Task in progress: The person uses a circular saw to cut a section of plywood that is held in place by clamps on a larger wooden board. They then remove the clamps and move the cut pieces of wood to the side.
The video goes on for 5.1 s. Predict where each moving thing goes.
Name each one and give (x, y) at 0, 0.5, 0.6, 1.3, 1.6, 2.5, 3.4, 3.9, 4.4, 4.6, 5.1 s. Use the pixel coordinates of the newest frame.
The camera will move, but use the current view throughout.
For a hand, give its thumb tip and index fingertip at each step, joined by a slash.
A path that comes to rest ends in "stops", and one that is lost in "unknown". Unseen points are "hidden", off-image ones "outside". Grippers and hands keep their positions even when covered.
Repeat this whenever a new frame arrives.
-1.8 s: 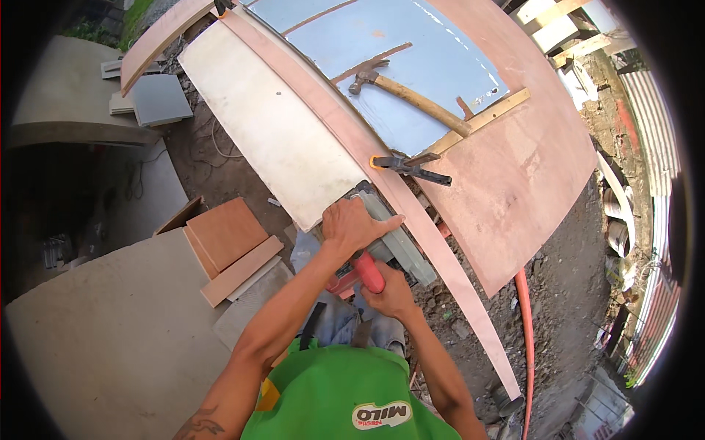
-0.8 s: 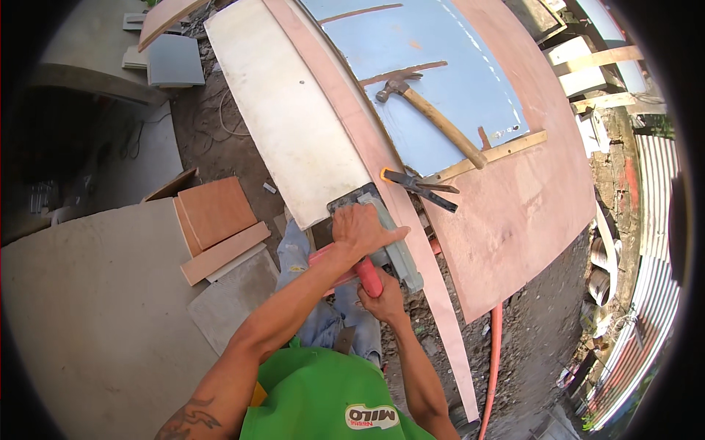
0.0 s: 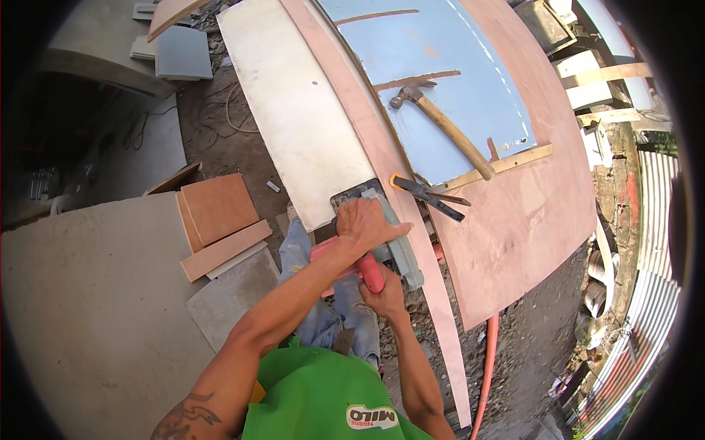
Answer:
red and grey circular saw: (370, 246) (369, 244) (368, 243) (366, 236) (365, 232) (357, 214) (349, 194) (342, 179) (332, 159) (329, 153) (324, 137)
left hand: (408, 231)/(369, 217) (406, 227)/(368, 214) (406, 227)/(367, 212) (399, 216)/(365, 206) (397, 211)/(363, 200) (386, 190)/(353, 181) (374, 160)/(342, 160) (364, 140)/(331, 145) (346, 120)/(323, 128) (334, 111)/(321, 123) (322, 97)/(313, 109)
right hand: (365, 281)/(365, 272) (363, 279)/(363, 270) (363, 278)/(363, 269) (357, 271)/(361, 261) (355, 269)/(359, 252) (346, 253)/(350, 236) (335, 232)/(340, 219) (326, 215)/(330, 201) (318, 197)/(324, 185) (316, 190)/(321, 178) (307, 174)/(313, 165)

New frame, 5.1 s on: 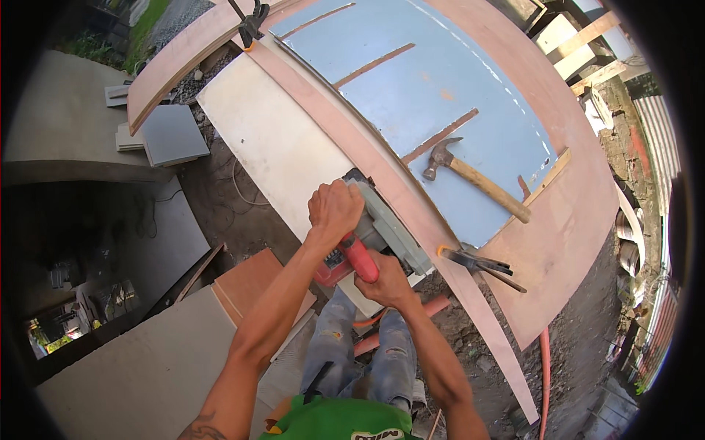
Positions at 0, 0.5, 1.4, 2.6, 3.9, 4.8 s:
red and grey circular saw: (365, 232) (344, 211) (317, 186) (284, 143) (243, 103) (232, 87)
left hand: (351, 187)/(342, 199) (328, 171)/(320, 181) (307, 165)/(289, 164) (274, 122)/(258, 123) (244, 84)/(232, 90) (232, 71)/(222, 77)
right hand: (359, 276)/(361, 264) (340, 256)/(343, 243) (318, 221)/(323, 213) (276, 166)/(283, 159) (241, 120)/(246, 114) (228, 101)/(233, 96)

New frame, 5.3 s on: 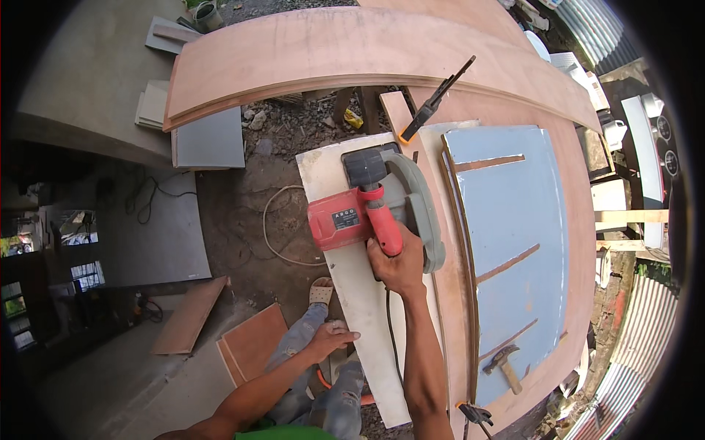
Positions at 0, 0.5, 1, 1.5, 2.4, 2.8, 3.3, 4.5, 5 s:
red and grey circular saw: (377, 207) (376, 202) (373, 192) (368, 175) (355, 161) (351, 169) (371, 334) (395, 439) (381, 388)
white plywood piece: (359, 280) (359, 282) (357, 277) (355, 274) (352, 269) (308, 305) (271, 337) (322, 388) (306, 374)
left hand: (356, 333)/(351, 324) (365, 346)/(364, 339) (366, 345)/(365, 341) (367, 346)/(365, 344) (360, 348)/(360, 345) (304, 347)/(304, 342) (223, 311)/(222, 307) (273, 337)/(274, 333) (273, 344)/(273, 343)
right hand: (373, 240)/(378, 231) (372, 233)/(376, 224) (369, 222)/(375, 217) (367, 205)/(370, 191) (354, 184)/(359, 178) (333, 202)/(344, 190) (325, 341)/(337, 327) outside/(395, 438) (370, 395)/(373, 388)

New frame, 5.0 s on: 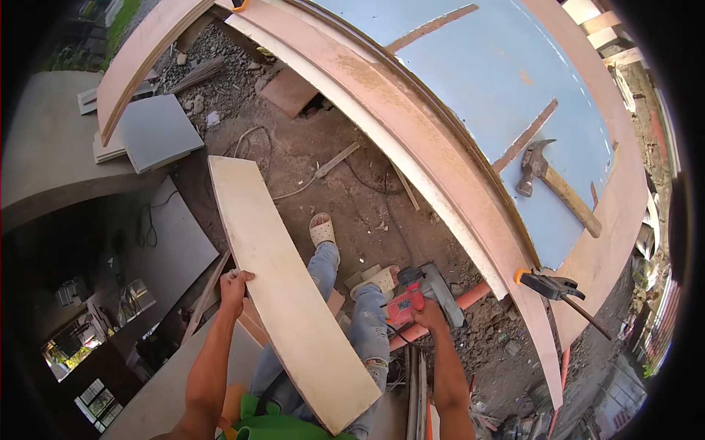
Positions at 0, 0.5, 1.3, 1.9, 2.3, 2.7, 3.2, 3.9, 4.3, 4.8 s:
red and grey circular saw: (421, 297) (384, 208) (382, 200) stops
white plywood piece: (283, 295) (273, 277) (272, 275) (347, 276) (401, 329) (366, 413) (348, 404) (368, 371) stops
left hand: (251, 276)/(252, 277) (250, 279)/(252, 276) (250, 278)/(253, 273) (310, 288)/(308, 283) (392, 346)/(388, 342) (375, 351)/(369, 342) (245, 132)/(241, 130) (255, 187)/(251, 181) (233, 210)/(232, 209) (249, 268)/(249, 266)
right hand: (413, 311)/(416, 302) (384, 236)/(385, 217) (377, 233)/(383, 214) (474, 393)/(463, 385) outside outside outside outside unknown

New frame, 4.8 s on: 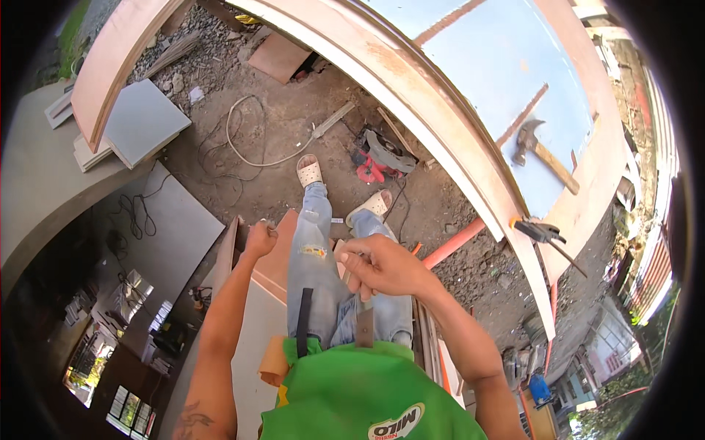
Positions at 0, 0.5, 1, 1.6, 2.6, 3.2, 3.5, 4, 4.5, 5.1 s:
black and orange bar clamp: (538, 231) (538, 231) (538, 231) (538, 231) (538, 231) (535, 234) (531, 234) (533, 233) (532, 234) (566, 264)
long narrow pinkish plywood strip: (457, 143) (457, 143) (457, 143) (457, 143) (457, 143) (446, 154) (454, 153) (448, 152) (449, 151) (460, 156)
white power strip with cord: (334, 119) (342, 109) (345, 110) (340, 114) (334, 117) stops
left hand: (273, 233)/(272, 231) (331, 128)/(337, 116) (338, 124)/(345, 110) (333, 129)/(339, 115) (297, 160)/(290, 157) (451, 181)/(427, 169) (466, 164)/(445, 154) stops
right hand: (346, 259)/(352, 271) (355, 125)/(360, 125) (354, 125)/(359, 125) (351, 129)/(352, 123) (467, 260)/(472, 262) (533, 264)/(535, 228) (531, 259)/(528, 234) (541, 258)/(531, 238) (538, 261)/(531, 238) (566, 272)/(557, 270)

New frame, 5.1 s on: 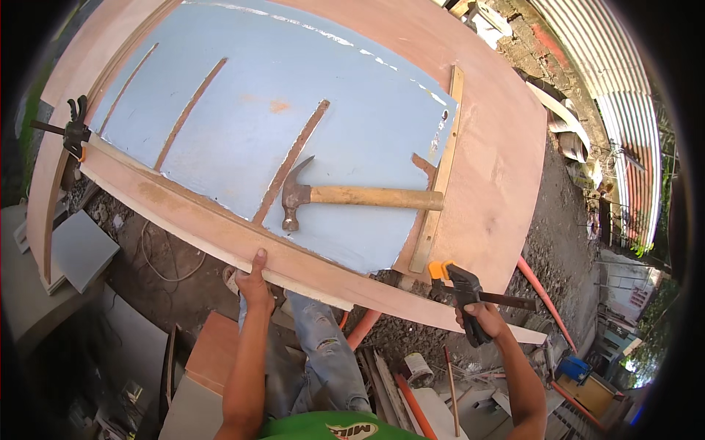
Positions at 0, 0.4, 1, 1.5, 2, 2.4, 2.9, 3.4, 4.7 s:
black and orange bar clamp: (465, 295) (484, 224) (482, 205) stops
black and orange bar clamp: (75, 130) (75, 130) (75, 130) (75, 130) (77, 134) (82, 131) (83, 128) (57, 110) (478, 212)
long narrow pinkish plywood strip: (253, 244) (259, 242) (214, 208) (160, 173) (162, 168) (167, 166) (176, 175) (160, 171) (254, 236)
left hand: (262, 252)/(255, 245) (275, 248)/(271, 244) (113, 211)/(126, 215) (88, 148)/(106, 149) (91, 144)/(105, 150) (102, 144)/(112, 151) (97, 143)/(110, 147) (96, 144)/(107, 146) (28, 136)/(41, 147)
right hand: (466, 307)/(458, 305) (473, 248)/(492, 229) (370, 215)/(378, 195) (84, 105)/(103, 111) (83, 113)/(91, 118) (88, 113)/(93, 118) (90, 106)/(92, 113) (68, 86)/(69, 91) (494, 225)/(482, 212)

